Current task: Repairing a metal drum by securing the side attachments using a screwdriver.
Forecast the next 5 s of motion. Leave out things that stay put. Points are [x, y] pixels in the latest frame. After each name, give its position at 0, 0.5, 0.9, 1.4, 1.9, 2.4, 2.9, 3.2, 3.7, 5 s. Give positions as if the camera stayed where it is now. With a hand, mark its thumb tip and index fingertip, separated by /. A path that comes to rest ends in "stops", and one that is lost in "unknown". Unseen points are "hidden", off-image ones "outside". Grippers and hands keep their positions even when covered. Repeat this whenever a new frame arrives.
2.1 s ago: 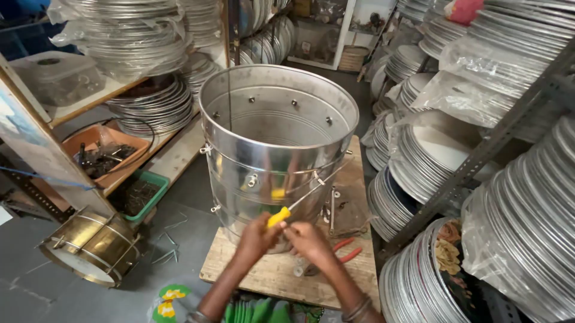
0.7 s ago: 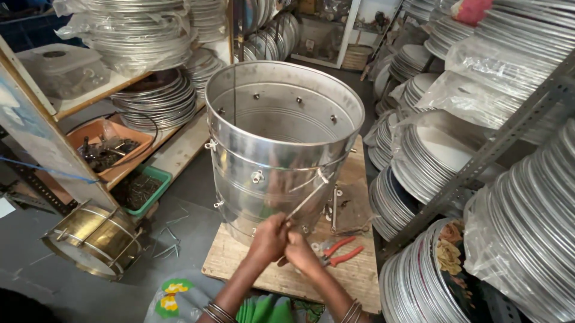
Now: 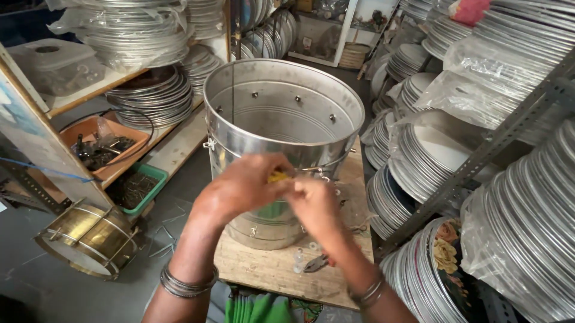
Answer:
yellow-handled screwdriver: [293, 173] [355, 158] [332, 193] [293, 203] [315, 168] [362, 173] [396, 165] [398, 157] [369, 169] [305, 228]
left hand: [298, 188]/[293, 172] [328, 172]/[320, 135] [286, 199]/[280, 191] [287, 215]/[277, 209] [316, 176]/[316, 150] [319, 160]/[319, 150] [313, 162]/[328, 130] [312, 177]/[331, 134] [311, 166]/[327, 134] [323, 158]/[316, 144]
right hand: [280, 194]/[283, 188] [370, 134]/[390, 113] [348, 198]/[339, 208] [287, 218]/[281, 216] [318, 184]/[324, 158] [368, 168]/[386, 161] [404, 160]/[435, 149] [407, 151]/[435, 140] [394, 153]/[415, 141] [282, 254]/[283, 251]

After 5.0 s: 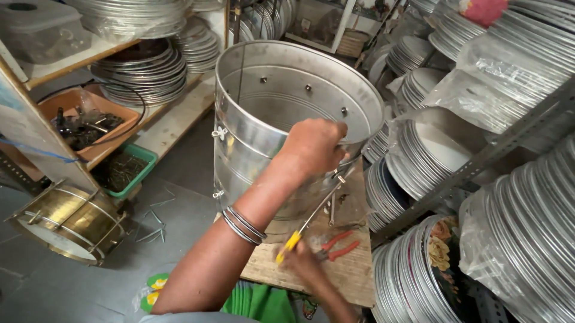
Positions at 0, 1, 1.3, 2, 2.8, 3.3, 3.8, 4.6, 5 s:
yellow-handled screwdriver: [308, 222] [378, 210] [355, 173] [370, 178] [362, 173] [366, 178] [360, 179] [352, 181] [351, 181]
left hand: [345, 155]/[338, 140] [338, 157]/[354, 129] [333, 174]/[352, 131] [338, 168]/[351, 133] [338, 173]/[350, 136] [337, 183]/[352, 135] [334, 174]/[349, 132] stops
right hand: [284, 248]/[285, 244] [356, 225]/[355, 228] [333, 186]/[334, 188] [343, 185]/[346, 177] [340, 180]/[335, 189] [339, 182]/[341, 182] [346, 177]/[341, 185] [336, 183]/[331, 192] [345, 176]/[340, 187]

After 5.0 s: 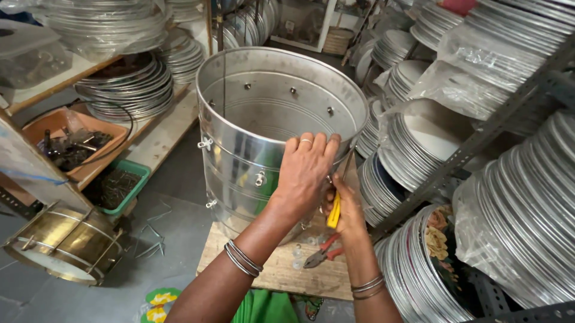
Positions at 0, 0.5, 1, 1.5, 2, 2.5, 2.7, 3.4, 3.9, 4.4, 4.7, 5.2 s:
yellow-handled screwdriver: [343, 179] [347, 191] [393, 192] [454, 215] [455, 231] [432, 241] [435, 229] [455, 180] [433, 167] [421, 147] [385, 139] [333, 211]
left hand: [324, 174]/[334, 134] [318, 170]/[333, 133] [328, 164]/[317, 145] [293, 153]/[272, 146] [280, 189]/[283, 197] [285, 191]/[285, 202] [285, 188]/[281, 199] [294, 154]/[270, 145] [294, 157]/[267, 151] [295, 157]/[269, 151] [293, 157]/[268, 151] [298, 163]/[276, 146]
right hand: [336, 175]/[333, 186] [336, 186]/[334, 194] [386, 211]/[395, 189] [459, 242]/[462, 211] [467, 259]/[464, 231] [443, 264]/[442, 242] [442, 251]/[442, 227] [475, 198]/[466, 181] [461, 179]/[450, 163] [452, 153]/[433, 142] [408, 139]/[399, 127] [329, 232]/[329, 225]

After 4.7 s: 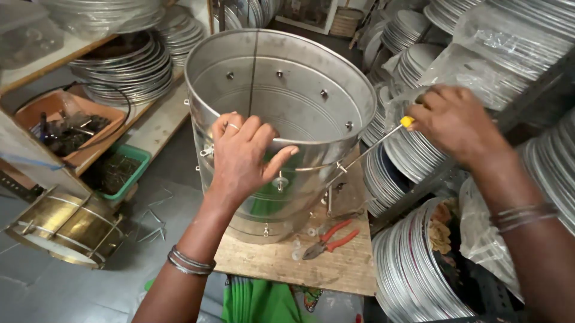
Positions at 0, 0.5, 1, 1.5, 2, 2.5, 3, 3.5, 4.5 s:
yellow-handled screwdriver: [394, 131] [335, 202] [318, 207] [347, 160] [399, 127] [354, 189] [323, 211] [337, 196] [390, 145]
steel drum shell: [277, 140] [281, 134] [278, 141] [278, 150] [286, 133] [287, 135] [284, 137] [286, 141] [289, 133]
left hand: [294, 150]/[267, 142] [299, 156]/[276, 137] [298, 159]/[278, 137] [342, 171]/[347, 144] [350, 145]/[309, 128] [349, 152]/[317, 145] [350, 151]/[313, 144] [353, 136]/[322, 146] [339, 154]/[322, 147]
right hand: [419, 132]/[410, 118] [330, 223]/[330, 216] [310, 223]/[291, 233] [363, 158]/[357, 166] [441, 74]/[435, 61] [370, 194]/[359, 195] [291, 259]/[324, 229] [321, 203]/[333, 192] [428, 122]/[420, 120]

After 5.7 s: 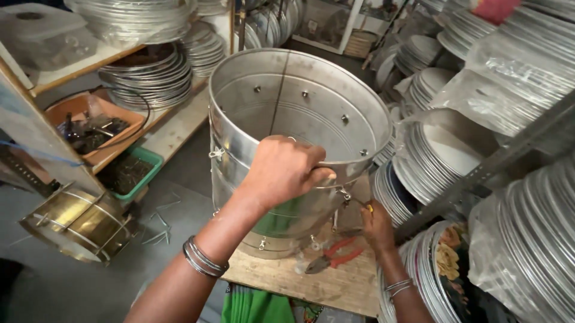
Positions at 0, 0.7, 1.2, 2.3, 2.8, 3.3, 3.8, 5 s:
yellow-handled screwdriver: [361, 203] [319, 231] [313, 228] [332, 274] [374, 239] [429, 192] [395, 177] [339, 162]
steel drum shell: [294, 155] [288, 155] [287, 161] [277, 154] [280, 149] [277, 149] stops
left hand: [332, 177]/[308, 166] [332, 176]/[309, 167] [331, 177]/[306, 166] [361, 146]/[360, 144] [301, 154]/[279, 145] [286, 152]/[274, 136] [283, 154]/[269, 139] [279, 152]/[264, 138]
right hand: [361, 209]/[363, 209] [318, 233]/[309, 241] [305, 238]/[294, 249] [330, 296]/[323, 303] [386, 263]/[385, 245] [456, 211]/[452, 183] [443, 186]/[416, 165] [360, 162]/[355, 143]

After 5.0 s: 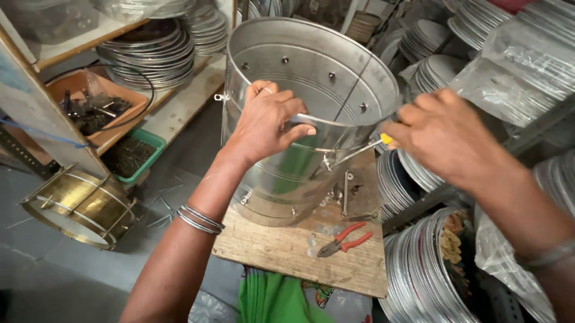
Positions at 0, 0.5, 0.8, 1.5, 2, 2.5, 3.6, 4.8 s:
yellow-handled screwdriver: [372, 145] [322, 194] [296, 184] [370, 110] [351, 175] [295, 183] [351, 174] [314, 209]
left hand: [314, 133]/[299, 119] [308, 134]/[298, 121] [308, 133]/[302, 119] [372, 117]/[374, 100] [336, 131]/[346, 104] [265, 207]/[264, 200] [282, 223]/[280, 211] [321, 224]/[314, 205]
right hand: [394, 145]/[389, 127] [320, 213]/[313, 216] [281, 187]/[254, 194] [384, 110]/[384, 97] [372, 193]/[369, 187] [263, 208]/[259, 214] [382, 187]/[374, 191] [317, 223]/[317, 209]

